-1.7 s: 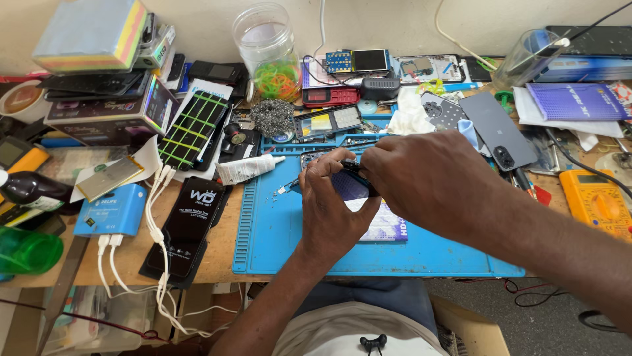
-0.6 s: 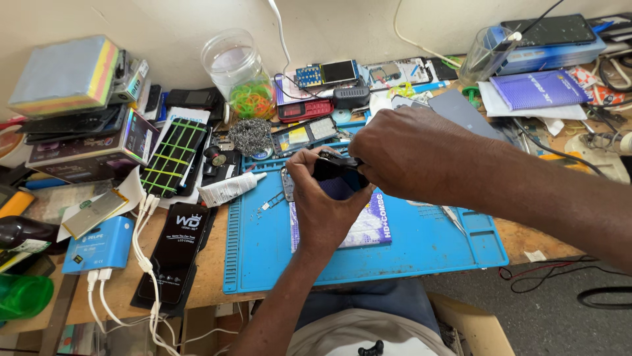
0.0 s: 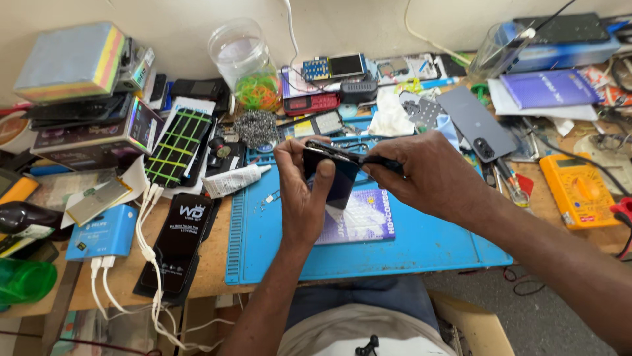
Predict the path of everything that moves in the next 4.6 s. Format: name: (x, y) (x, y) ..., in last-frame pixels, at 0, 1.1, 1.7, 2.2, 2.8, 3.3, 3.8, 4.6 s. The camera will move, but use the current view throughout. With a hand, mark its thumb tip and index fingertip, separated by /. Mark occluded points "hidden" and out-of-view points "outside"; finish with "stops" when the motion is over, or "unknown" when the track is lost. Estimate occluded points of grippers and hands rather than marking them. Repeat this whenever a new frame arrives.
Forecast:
phone display panel with yellow back: (336, 182) (330, 189) (325, 194) (326, 200) (321, 201) (315, 208) (314, 213) (318, 186)
phone chassis with black and silver inner plate: (336, 156) (334, 168) (327, 174) (321, 181) (317, 182) (313, 188) (315, 190) (346, 175)
thin black plastic pry sheet: (380, 162) (350, 202) (350, 202) (346, 206) (342, 220) hidden hidden (395, 172)
left hand: (331, 163)/(307, 148) (316, 158)/(307, 166) (311, 171)/(307, 170) (311, 186)/(303, 188) (311, 182)/(311, 195) (297, 195)/(295, 203) (293, 198)/(302, 195) (315, 176)/(335, 155)
right hand: (366, 171)/(368, 163) (347, 209)/(352, 204) (348, 206)/(349, 199) (351, 211)/(350, 201) (350, 224)/(350, 217) (351, 224)/(353, 218) (347, 231)/(352, 223) (387, 177)/(378, 170)

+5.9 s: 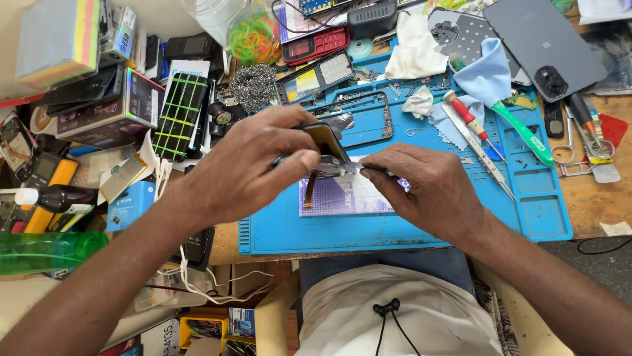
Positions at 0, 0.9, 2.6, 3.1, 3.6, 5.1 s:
phone display panel with yellow back: (322, 141) (331, 197) hidden hidden hidden hidden
phone chassis with black and silver inner plate: (324, 167) (330, 232) hidden hidden hidden (338, 155)
thin black plastic pry sheet: (373, 168) (374, 214) (429, 169) stops
left hand: (313, 155)/(312, 157) (333, 272)/(310, 230) unknown
right hand: (365, 175)/(366, 162) (386, 209)/(374, 197) (436, 314)/(427, 297) unknown

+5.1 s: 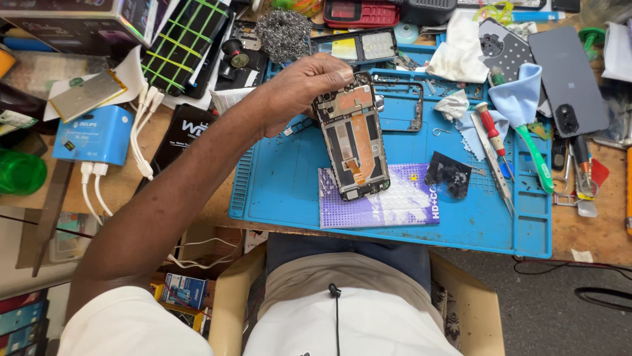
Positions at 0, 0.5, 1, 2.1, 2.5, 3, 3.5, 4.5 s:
phone display panel with yellow back: hidden hidden hidden (357, 115) (343, 114) (331, 108) (332, 106) (337, 114)
phone chassis with black and silver inner plate: (352, 136) (350, 135) (348, 135) (437, 115) (466, 125) (481, 169) (494, 178) (494, 190)
left hand: (346, 72)/(355, 88) (344, 71)/(349, 92) (340, 74)/(347, 91) (369, 164)/(367, 95) (357, 142)/(357, 89) (338, 121)/(340, 90) (331, 117)/(326, 81) (363, 140)/(360, 121)

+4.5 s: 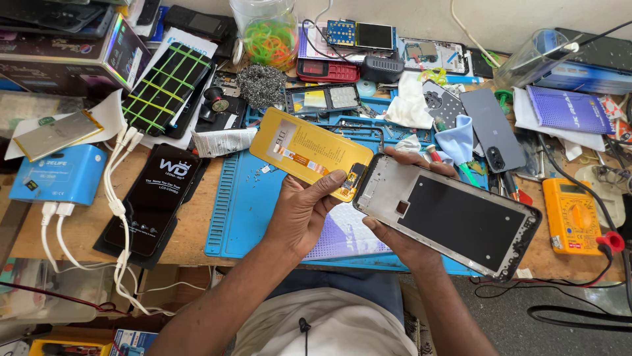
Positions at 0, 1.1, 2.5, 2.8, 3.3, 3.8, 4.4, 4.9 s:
phone display panel with yellow back: (310, 153) (270, 124) (342, 161) (348, 177) (335, 192) (333, 205) (332, 215) (332, 224)
phone chassis with black and silver inner plate: (446, 217) (493, 102) (456, 108) stops
left hand: (335, 177)/(331, 160) (281, 147)/(291, 140) (325, 130)/(330, 127) (329, 145)/(332, 143) (342, 151)/(340, 151) (352, 160)/(349, 161) (352, 166)/(347, 171) (358, 172)/(354, 177)
right hand: (362, 221)/(422, 165) (492, 125)/(462, 107) (355, 185)/(350, 167) (372, 167)/(370, 149) (377, 162)/(371, 150) (371, 163)/(370, 164) (375, 172)/(372, 164) (373, 178)/(386, 180)

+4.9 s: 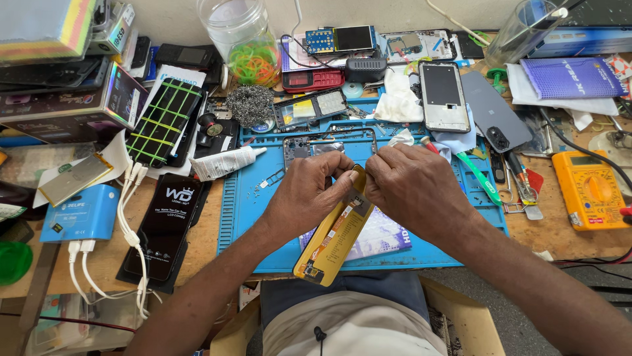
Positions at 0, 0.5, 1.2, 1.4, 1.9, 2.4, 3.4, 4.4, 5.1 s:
phone display panel with yellow back: (335, 229) (331, 233) (327, 238) (324, 237) (330, 247) (331, 252) (327, 256) (334, 265) (361, 209)
left hand: (353, 175)/(351, 180) (350, 183)/(352, 189) (348, 191)/(352, 197) (345, 190)/(348, 197) (359, 207)/(356, 209) (361, 211)/(359, 212) (359, 218)/(359, 215) (363, 222)/(358, 222) (348, 183)/(349, 179)
right hand: (369, 178)/(383, 179) (377, 187)/(378, 186) (422, 181)/(427, 192) (396, 288)/(391, 283) (375, 206)/(372, 198) (376, 208)/(371, 206) (376, 220)/(372, 214) (377, 201)/(375, 218) (385, 192)/(380, 188)

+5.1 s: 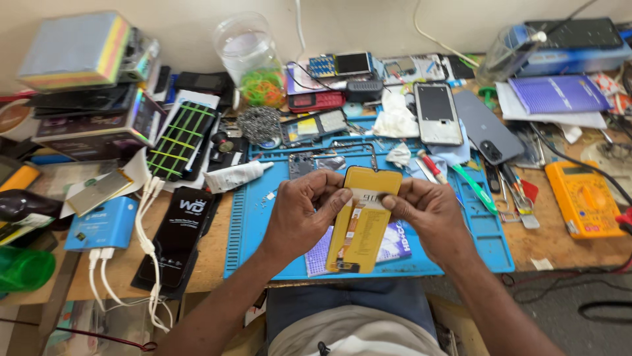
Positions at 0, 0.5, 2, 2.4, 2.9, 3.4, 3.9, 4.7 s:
phone display panel with yellow back: (362, 220) (357, 192) (357, 237) (356, 241) (354, 245) (357, 246) (354, 254) (357, 261)
left hand: (349, 194)/(350, 190) (341, 183)/(349, 180) (320, 255)/(312, 212) (329, 276)/(318, 224) (328, 271)/(320, 220) (329, 219)/(332, 212) (339, 223)/(343, 215) (341, 224)/(346, 219)
right hand: (385, 203)/(381, 200) (379, 191)/(374, 173) (362, 217)/(359, 208) (389, 273)/(372, 221) (388, 268)/(367, 220) (366, 225)/(360, 219) (357, 220)/(360, 223) (397, 228)/(388, 218)

